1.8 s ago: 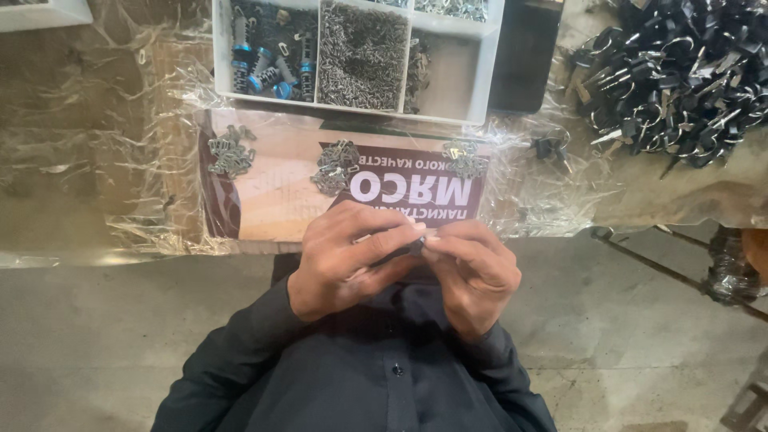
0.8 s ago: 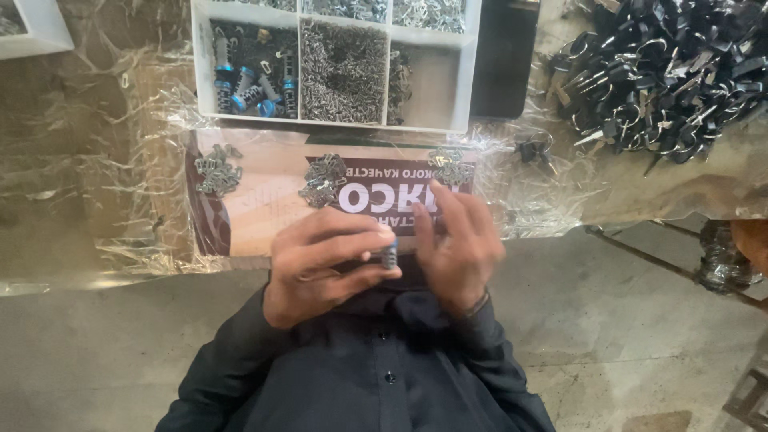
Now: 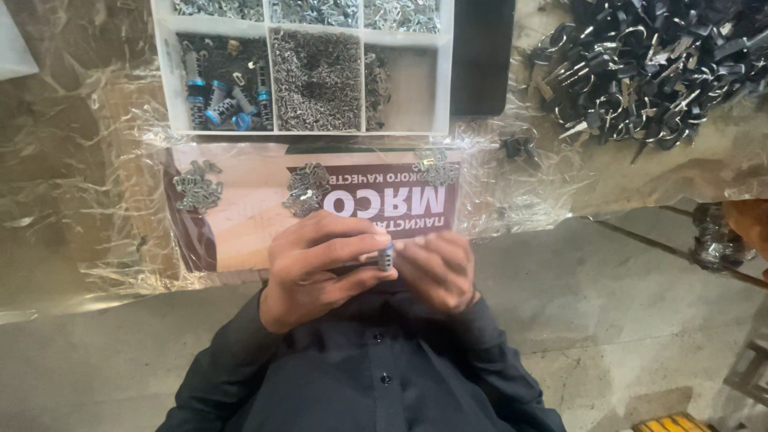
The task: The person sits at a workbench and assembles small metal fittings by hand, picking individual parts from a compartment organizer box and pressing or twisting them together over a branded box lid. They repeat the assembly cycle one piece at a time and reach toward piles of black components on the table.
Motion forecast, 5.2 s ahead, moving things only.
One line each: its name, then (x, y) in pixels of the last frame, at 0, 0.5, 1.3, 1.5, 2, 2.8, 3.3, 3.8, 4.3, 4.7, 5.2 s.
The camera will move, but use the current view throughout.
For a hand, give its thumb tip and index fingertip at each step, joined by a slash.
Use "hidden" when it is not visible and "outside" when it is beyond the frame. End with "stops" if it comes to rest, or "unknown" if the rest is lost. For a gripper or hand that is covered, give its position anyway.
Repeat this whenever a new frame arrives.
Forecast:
grey lock cylinder with blue cap: (385, 256) (400, 269) (354, 274) (192, 277) (264, 279) (354, 270) (359, 264) (301, 258) (360, 266) (361, 270) (259, 270)
left hand: (388, 271)/(381, 238) (394, 285)/(396, 248) (352, 290)/(339, 253) (218, 294)/(168, 263) (280, 296)/(248, 259) (351, 286)/(341, 249) (354, 282)/(345, 247) (313, 275)/(287, 239) (360, 284)/(351, 245) (363, 287)/(353, 246) (277, 291)/(242, 253)
right hand: (398, 270)/(395, 253) (423, 268)/(425, 267) (364, 265)/(358, 242) (248, 268)/(236, 216) (312, 285)/(310, 279) (371, 270)/(375, 265) (371, 264)/(371, 241) (354, 254)/(350, 222) (385, 278)/(395, 272) (375, 264)/(377, 263) (284, 253)/(274, 229)

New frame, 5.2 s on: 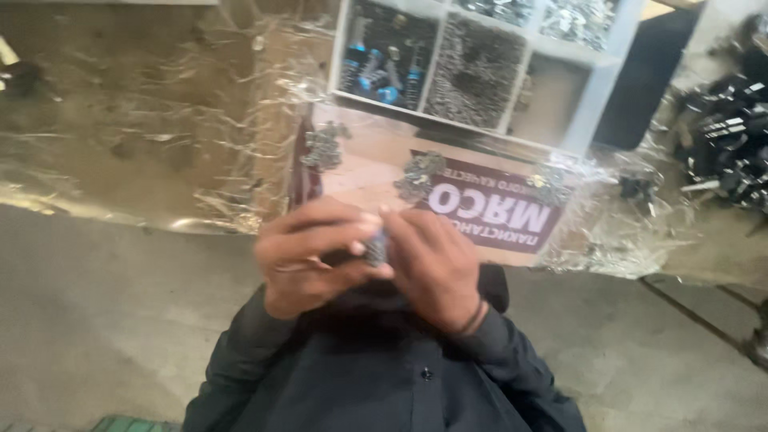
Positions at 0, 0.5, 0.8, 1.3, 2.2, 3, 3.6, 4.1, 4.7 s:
grey lock cylinder with blue cap: (374, 247) (324, 232) (360, 242) (413, 262) (456, 275) (419, 243) (446, 265) (473, 274) (485, 266)
left hand: (383, 271)/(367, 227) (341, 254)/(314, 210) (368, 264)/(352, 221) (415, 283)/(413, 242) (449, 288)/(462, 257) (424, 262)/(416, 223) (447, 284)/(446, 245) (467, 292)/(477, 253) (485, 286)/(495, 241)
right hand: (387, 235)/(390, 211) (334, 218)/(351, 153) (387, 263)/(378, 244) (458, 263)/(467, 245) (461, 289)/(468, 267) (431, 257)/(454, 217) (473, 278)/(476, 275) (479, 285)/(497, 284) (487, 276)/(508, 271)

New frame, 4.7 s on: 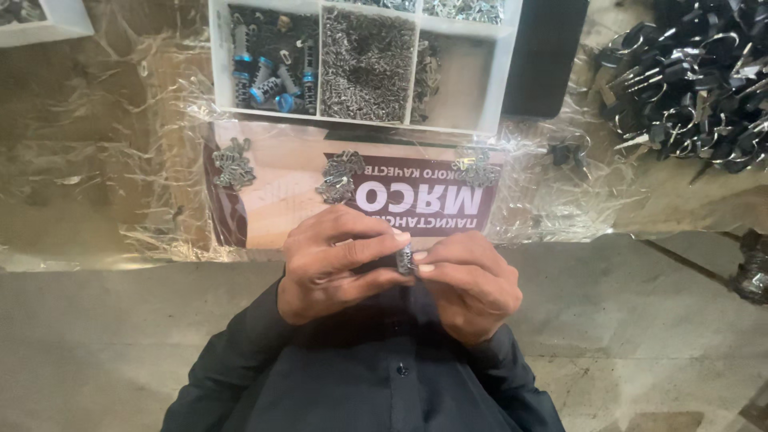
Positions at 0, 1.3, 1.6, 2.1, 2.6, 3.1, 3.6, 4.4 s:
grey lock cylinder with blue cap: (404, 259) (441, 240) (437, 230) (415, 225) (415, 233) (407, 231) hidden hidden
black-headed keys on a ring: (565, 155) (563, 149) (565, 211) (454, 237) (445, 234) (438, 235) hidden hidden
black-headed keys on a ring: hidden hidden hidden hidden hidden hidden (633, 58) (489, 200)
left hand: (406, 279)/(403, 235) (421, 248)/(440, 227) (422, 240)/(435, 218) (405, 234)/(413, 211) (396, 243)/(409, 223) (357, 238)/(356, 223) (360, 211)/(347, 192) (455, 244)/(467, 208)
right hand: (414, 267)/(427, 261) (553, 168)/(563, 146) (560, 210)/(583, 201) (457, 240)/(467, 220) (433, 242)/(438, 222) (441, 223)/(441, 205) (600, 64)/(680, 7) (522, 210)/(519, 200)

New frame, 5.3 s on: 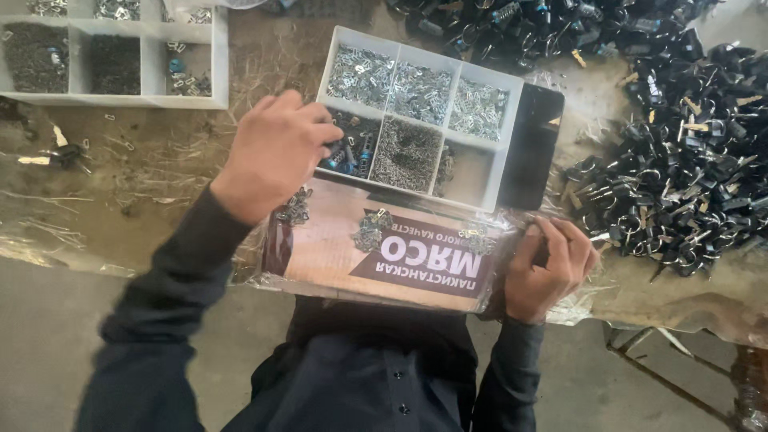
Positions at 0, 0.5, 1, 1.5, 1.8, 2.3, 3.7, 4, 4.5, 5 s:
grey lock cylinder with blue cap: (328, 140) (338, 150) (449, 255) (431, 226) (381, 144) (385, 138) (394, 152) (390, 144) (392, 148) (388, 137)
left hand: (323, 148)/(336, 138) (322, 173)/(329, 144) (434, 279)/(452, 239) (416, 239)/(428, 196) (385, 165)/(381, 123) (383, 157)/(381, 113) (391, 160)/(387, 124) (389, 163)/(386, 125) (386, 167)/(390, 125) (390, 156)/(385, 114)
right hand: (534, 229)/(538, 221) (551, 278)/(569, 276) (456, 257)/(454, 251) (419, 242)/(440, 223) (415, 154)/(425, 133) (402, 147)/(403, 140) (405, 158)/(406, 152) (414, 156)/(413, 155) (409, 158)/(414, 146) (413, 133)/(416, 133)

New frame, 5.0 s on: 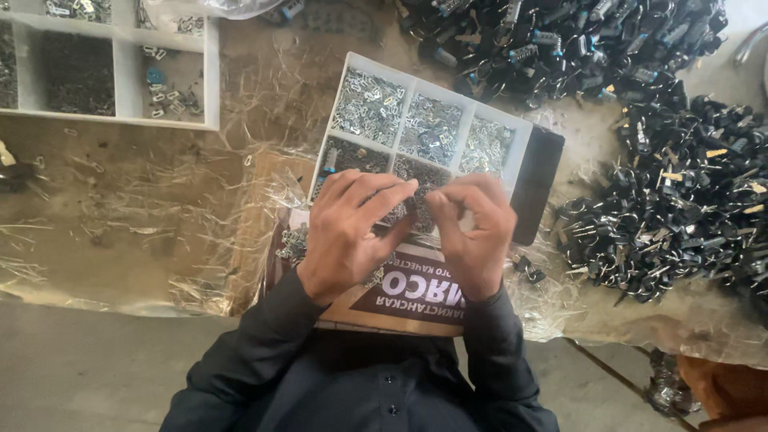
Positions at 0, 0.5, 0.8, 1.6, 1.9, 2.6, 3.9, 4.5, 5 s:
grey lock cylinder with blue cap: (412, 203) (413, 209) (413, 209) (407, 206) (409, 207) (409, 209) (408, 222) (406, 209) (406, 212)
left hand: (411, 218)/(412, 183) (407, 227)/(413, 190) (406, 226)/(412, 189) (407, 220)/(408, 184) (407, 223)/(406, 186) (403, 227)/(407, 187) (401, 228)/(412, 206) (407, 218)/(404, 190) (397, 217)/(407, 193)
right hand: (433, 195)/(436, 194) (421, 206)/(421, 202) (424, 201)/(434, 189) (430, 201)/(431, 195) (421, 210)/(418, 203) (423, 211)/(418, 202) (419, 228)/(423, 220) (429, 207)/(435, 200) (415, 220)/(418, 209)

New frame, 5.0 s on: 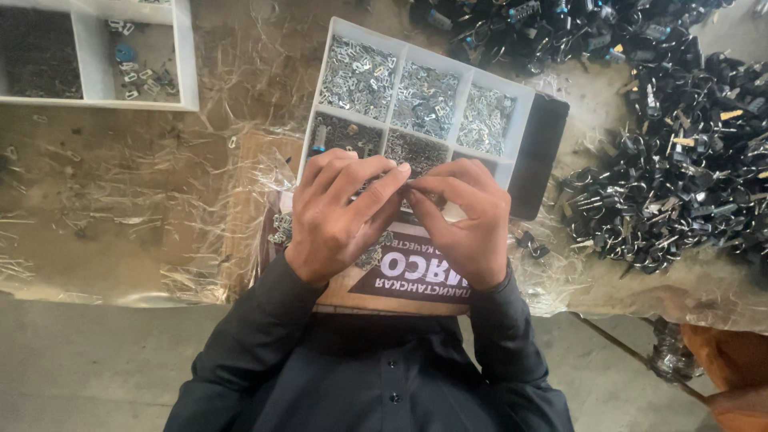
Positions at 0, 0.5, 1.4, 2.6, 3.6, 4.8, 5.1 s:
grey lock cylinder with blue cap: (403, 187) (403, 199) (374, 289) (443, 333) (438, 335) (368, 298) (233, 292)
left hand: (393, 194)/(402, 166) (407, 205)/(403, 183) (384, 304)/(369, 264) (446, 352)/(455, 321) (431, 348)/(448, 323) (366, 310)/(355, 279) (253, 301)/(210, 278)
right hand: (413, 196)/(415, 184) (417, 198)/(421, 186) (422, 316)/(479, 282) (443, 345)/(444, 336) (441, 337)/(450, 323) (376, 328)/(388, 310) (311, 314)/(319, 274)

